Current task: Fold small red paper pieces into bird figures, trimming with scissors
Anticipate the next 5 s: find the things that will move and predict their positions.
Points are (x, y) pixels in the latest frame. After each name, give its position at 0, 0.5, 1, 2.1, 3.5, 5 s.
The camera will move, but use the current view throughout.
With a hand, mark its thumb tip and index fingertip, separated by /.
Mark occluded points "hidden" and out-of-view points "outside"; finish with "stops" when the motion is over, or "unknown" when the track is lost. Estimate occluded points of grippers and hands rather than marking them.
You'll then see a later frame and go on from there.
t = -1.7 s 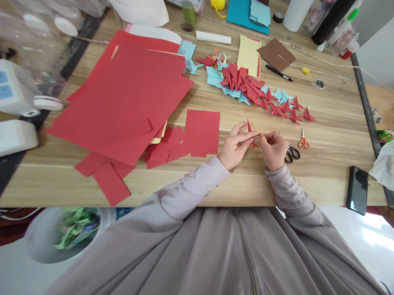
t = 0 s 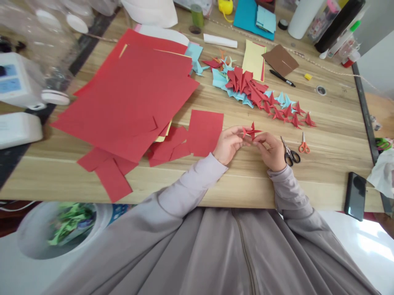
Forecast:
left hand: (246, 138)/(251, 132) (253, 137)/(248, 135) (253, 141)/(249, 133) (254, 141)/(249, 134) (253, 145)/(250, 135) (256, 143)/(248, 136)

